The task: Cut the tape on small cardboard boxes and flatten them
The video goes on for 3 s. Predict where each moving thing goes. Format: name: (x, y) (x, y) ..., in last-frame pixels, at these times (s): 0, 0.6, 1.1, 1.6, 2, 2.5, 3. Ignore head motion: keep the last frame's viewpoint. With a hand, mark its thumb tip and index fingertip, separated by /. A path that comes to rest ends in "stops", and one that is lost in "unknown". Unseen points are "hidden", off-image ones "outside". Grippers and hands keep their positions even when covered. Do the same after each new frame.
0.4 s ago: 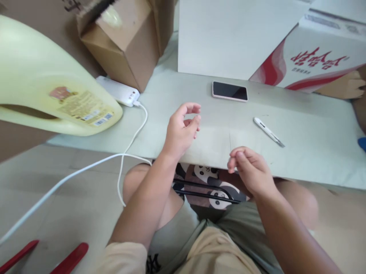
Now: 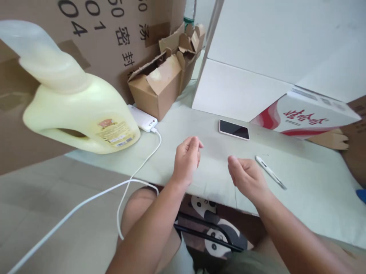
small taped cardboard box: (156, 85) (158, 86) (184, 96) (230, 159) (219, 158) (226, 162) (224, 163)
left hand: (199, 134)/(198, 150) (179, 141)/(173, 152) (165, 140)/(166, 144) (202, 140)/(199, 132) (213, 143)/(210, 125) (232, 161)/(226, 148) (232, 162)/(230, 152)
right hand: (225, 155)/(234, 179) (165, 109)/(154, 99) (196, 114)/(197, 105) (260, 180)/(260, 174) (261, 185)/(261, 174) (264, 193)/(261, 182) (271, 176)/(255, 161)

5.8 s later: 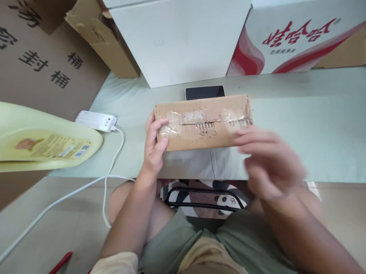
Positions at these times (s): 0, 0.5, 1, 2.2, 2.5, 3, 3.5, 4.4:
small taped cardboard box: (203, 123) (210, 131) (212, 133) (213, 129) (213, 129) (214, 129) (217, 130) (231, 140)
white utility knife: hidden hidden (296, 122) (312, 112) (316, 113) (323, 113) (320, 120) (311, 136)
left hand: (166, 141)/(166, 122) (167, 140)/(171, 131) (179, 150)/(177, 138) (177, 148)/(179, 129) (178, 147)/(180, 128) (178, 147)/(181, 129) (179, 147)/(183, 129) (202, 166)/(197, 135)

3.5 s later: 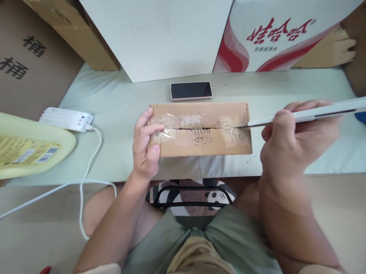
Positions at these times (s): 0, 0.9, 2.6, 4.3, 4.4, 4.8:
small taped cardboard box: (200, 129) (213, 140) (181, 137) (201, 147) (201, 147) (165, 130)
white utility knife: (295, 118) (282, 139) hidden (266, 127) stops
left hand: (159, 149)/(164, 129) (184, 168)/(178, 135) (116, 131)/(121, 136) (85, 175)/(125, 121) (139, 188)/(134, 113) (118, 138)/(119, 118)

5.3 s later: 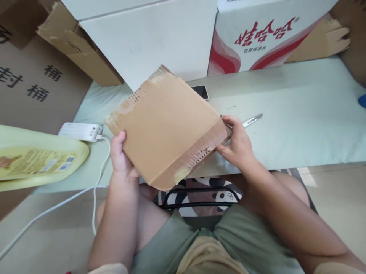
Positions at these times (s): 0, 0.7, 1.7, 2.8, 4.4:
small taped cardboard box: (167, 128) (164, 124) (188, 133) (190, 139) outside
left hand: (120, 131)/(134, 127) (119, 130)/(132, 124) (142, 136)/(156, 133) (145, 137)/(148, 135) (159, 127)/(160, 141)
right hand: (212, 142)/(221, 120) (225, 134)/(224, 137) (185, 177)/(183, 170) (233, 121)/(236, 119) outside

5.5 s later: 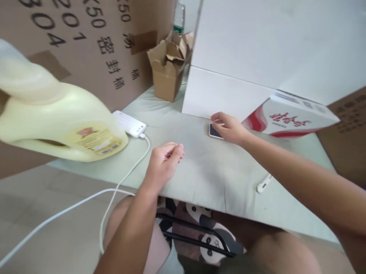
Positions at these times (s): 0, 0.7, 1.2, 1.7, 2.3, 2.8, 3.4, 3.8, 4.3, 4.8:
small taped cardboard box: (167, 70) (163, 76) (220, 165) (244, 171) (237, 166) (238, 163) (244, 170) (240, 173) (221, 164) (228, 143)
left hand: (181, 147)/(180, 162) (155, 141)/(163, 154) (163, 139)/(157, 130) (196, 141)/(206, 149) (200, 158)/(207, 158) (206, 153)/(205, 156) (185, 162)/(211, 166) (212, 156)/(205, 137) (193, 145)/(196, 139) (199, 143)/(201, 153)
right hand: (213, 125)/(210, 122) (166, 83)/(162, 83) (262, 174)/(260, 192) (290, 196)/(269, 188) (262, 188)/(264, 179) (261, 185)/(248, 179) (269, 192)/(262, 175) (281, 193)/(262, 178) (263, 172)/(250, 161) (270, 187)/(252, 161)

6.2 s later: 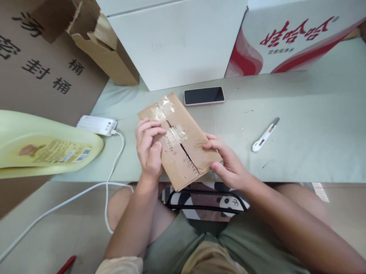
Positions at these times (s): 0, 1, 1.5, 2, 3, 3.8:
small taped cardboard box: (179, 141) (181, 144) (191, 150) (206, 159) (195, 157) (195, 158)
white utility knife: (265, 135) (265, 135) (256, 129) (230, 128) (186, 147) (193, 152)
left hand: (159, 141)/(165, 135) (163, 142)/(167, 125) (169, 143)/(172, 128) (179, 151)/(184, 135) stops
right hand: (208, 165)/(201, 149) (259, 127)/(253, 123) (255, 139)/(251, 130) (252, 130)/(242, 127) (210, 158)/(198, 148) (217, 161)/(201, 157)

